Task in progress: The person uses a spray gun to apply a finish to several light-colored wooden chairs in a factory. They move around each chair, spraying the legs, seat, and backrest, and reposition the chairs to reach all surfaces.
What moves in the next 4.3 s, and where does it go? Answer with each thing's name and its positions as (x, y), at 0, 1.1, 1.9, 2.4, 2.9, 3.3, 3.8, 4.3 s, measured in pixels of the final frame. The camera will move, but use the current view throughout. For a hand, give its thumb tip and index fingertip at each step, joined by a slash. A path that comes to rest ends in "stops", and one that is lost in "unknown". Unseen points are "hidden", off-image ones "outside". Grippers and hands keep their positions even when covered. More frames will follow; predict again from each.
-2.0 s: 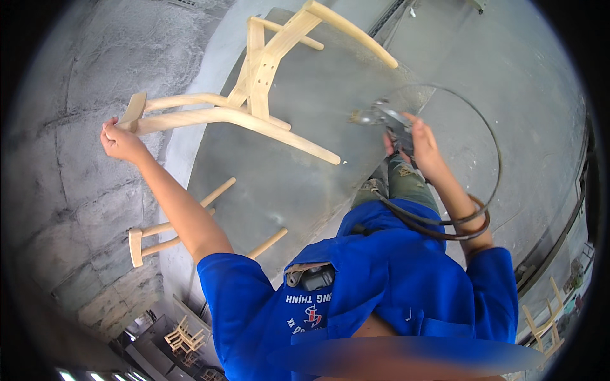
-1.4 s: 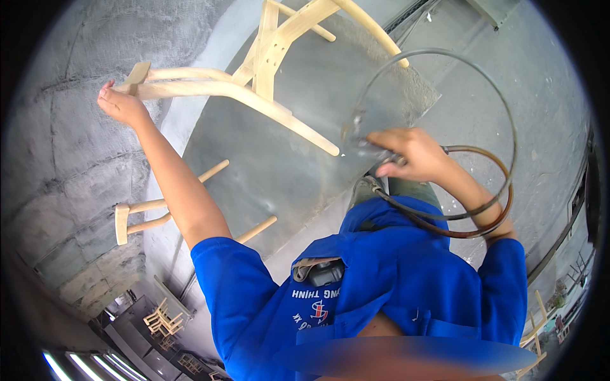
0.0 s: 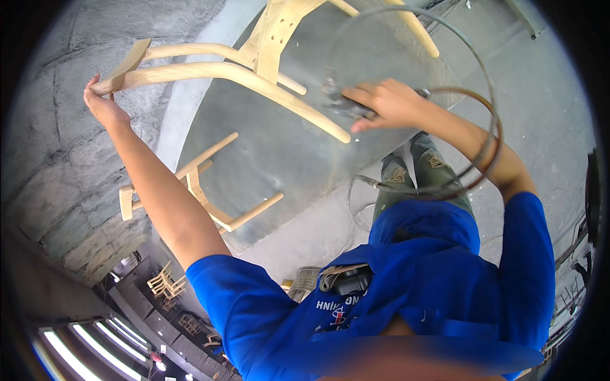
light wooden chair frame: (259, 57) (236, 76) (388, 66) (354, 42) (405, 144) (378, 139) (321, 119) (284, 103)
metal spray gun: (345, 103) (275, 85) (560, 239) (519, 192) (520, 154) (473, 113) (481, 181) (354, 137)
grey and brown spray hoses: (472, 176) (469, 174) (486, 309) (497, 282) (508, 260) (493, 194) (489, 241) (407, 206)
left hand: (88, 92)/(99, 73) (108, 134)/(116, 105) (288, 141)/(279, 39) (234, 73)/(211, 61) (273, 240)/(233, 248) (203, 168)/(111, 228) (358, 189)/(335, 186) (334, 175)/(314, 167)
right hand: (353, 131)/(350, 97) (292, 124)/(289, 74) (576, 274)/(549, 224) (544, 201)/(509, 184) (540, 161)/(507, 154) (494, 100)/(464, 104) (490, 178)/(476, 181) (364, 130)/(352, 142)

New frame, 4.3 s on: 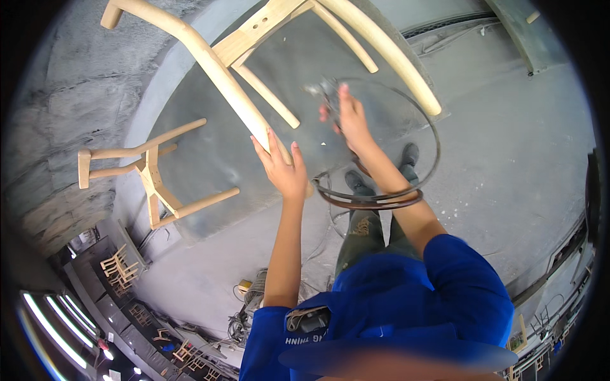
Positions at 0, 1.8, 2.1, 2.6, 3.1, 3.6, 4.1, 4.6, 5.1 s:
light wooden chair frame: (250, 40) (242, 43) (239, 35) (233, 50) (237, 57) (229, 73) (240, 72) (251, 67) (259, 65)
metal spray gun: (330, 97) (297, 114) (346, 113) (339, 92) outside hidden hidden hidden hidden
grey and brown spray hoses: (391, 200) (354, 215) (379, 244) (381, 280) (389, 307) outside outside outside (537, 349)
left hand: (295, 145)/(270, 129) (265, 136)/(238, 127) (267, 134)/(235, 126) (283, 160)/(250, 157) (293, 171)/(282, 169) (300, 172)/(288, 173) (310, 178)/(296, 178) (313, 177)/(298, 177) (325, 190)/(313, 191)
right hand: (345, 86)/(326, 106) (295, 122)/(300, 109) (358, 134)/(346, 113) (358, 99)/(339, 100) (181, 32)/outside unknown

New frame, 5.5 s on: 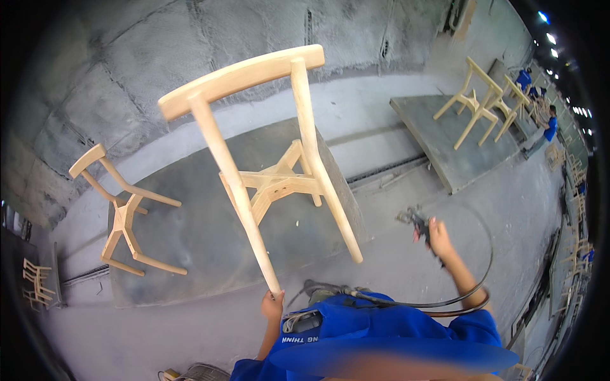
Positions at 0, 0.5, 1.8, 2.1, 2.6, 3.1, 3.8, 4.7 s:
light wooden chair frame: (273, 179) (287, 177) (305, 173) stops
metal spray gun: (417, 223) (434, 277) (381, 250) (336, 239) (394, 255) (383, 235) (350, 271) (267, 267)
grey and brown spray hoses: (429, 307) (406, 310) (386, 328) (346, 321) (340, 379) (368, 355) (362, 331) (279, 333)
left hand: (284, 292)/(275, 292) (295, 274)/(288, 274) (292, 343)/(279, 325) (253, 343)/(241, 327) (277, 317)/(279, 294) (285, 329)/(281, 306) (287, 333)/(285, 309) (190, 331)/(184, 306)
right hand: (432, 216)/(418, 233) (455, 269)/(428, 277) (378, 246)/(376, 255) (332, 244)/(341, 240) (384, 261)/(394, 254) (377, 236)/(374, 245) (353, 261)/(346, 268) (263, 272)/(272, 268)

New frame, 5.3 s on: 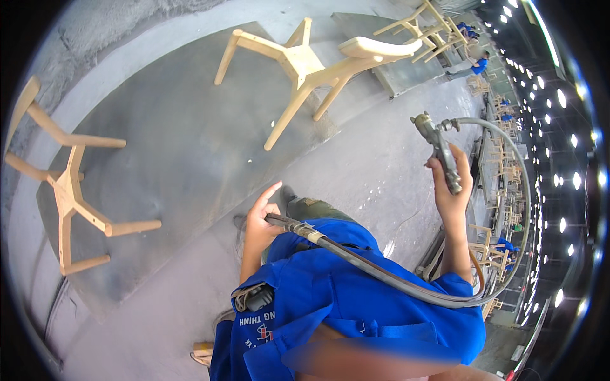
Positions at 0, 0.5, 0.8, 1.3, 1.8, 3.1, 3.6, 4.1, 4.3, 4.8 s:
light wooden chair frame: (310, 71) (310, 71) (310, 71) (315, 63) (347, 100) (304, 61) stops
metal spray gun: (438, 145) (478, 93) (493, 97) (392, 178) (409, 161) (393, 92) (370, 116) (382, 113) (379, 114) (370, 120)
grey and brown spray hoses: (400, 284) (435, 242) (440, 228) (407, 223) (420, 224) (409, 169) (402, 180) (415, 167) (416, 166) (409, 158)
left hand: (293, 225)/(277, 181) (329, 215)/(321, 175) (334, 215)/(327, 185) (334, 48)/(322, 38) (417, 177)/(431, 161) (359, 184)/(348, 182) (381, 181)/(372, 166) (394, 171)/(385, 155) (399, 170)/(389, 156) (391, 166)/(381, 158)
right hand: (430, 155)/(441, 140) (475, 93)/(470, 101) (487, 92)/(484, 96) (393, 180)/(388, 184) (410, 161)/(402, 165) (406, 89)/(387, 87) (377, 112)/(364, 120) (392, 109)/(377, 113) (387, 108)/(373, 116) (376, 111)/(367, 124)

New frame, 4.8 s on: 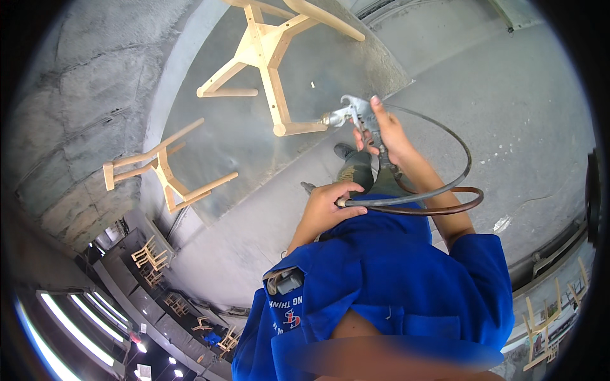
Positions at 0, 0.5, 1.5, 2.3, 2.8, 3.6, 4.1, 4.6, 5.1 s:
light wooden chair frame: (261, 44) (261, 44) (261, 44) (262, 100) (232, 69) (237, 61) stops
metal spray gun: (360, 118) (359, 123) (361, 111) (464, 151) (494, 133) (414, 89) (350, 120) (304, 104) (294, 157)
grey and brown spray hoses: (424, 200) (400, 194) (380, 178) (458, 206) (477, 212) (442, 192) (395, 254) (350, 276) (349, 237)
left hand: (364, 213)/(358, 191) (339, 203)/(336, 192) (261, 141)/(272, 138) (305, 156)/(319, 155) (278, 76)/(289, 74) (321, 196)/(328, 190) (286, 221)/(297, 215) (271, 222)/(284, 217) (277, 215)/(289, 212)
right hand: (376, 97)/(360, 123) (361, 111)/(360, 125) (368, 105)/(359, 115) (460, 149)/(458, 148) (496, 124)/(489, 135) (423, 73)/(410, 89) (345, 128)/(356, 116) (299, 113)/(310, 120) (289, 156)/(295, 160)

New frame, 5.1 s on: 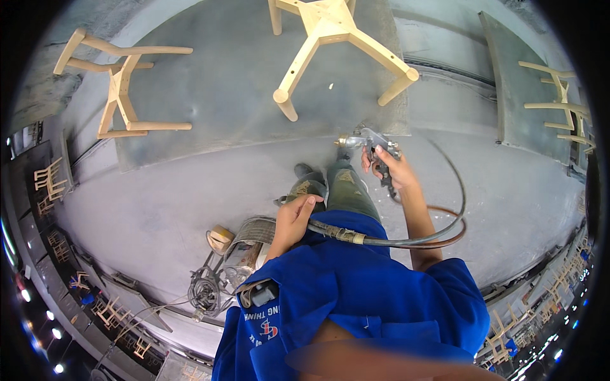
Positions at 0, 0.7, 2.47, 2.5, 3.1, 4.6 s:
metal spray gun: (374, 148) (308, 151) (262, 32) (261, 27) outside (345, 86)
grey and brown spray hoses: (410, 243) (316, 249) (300, 212) (293, 224) (299, 266) (367, 166)
left hand: (313, 198)/(319, 199) (209, 217)/(220, 219) (191, 178)/(206, 180) (194, 177)/(208, 179) (211, 156)/(227, 161) (314, 155)/(308, 127)
right hand: (376, 144)/(366, 149) (298, 149)/(299, 155) (254, 41)/(262, 29) (258, 35)/(265, 21) outside (366, 87)/(342, 79)

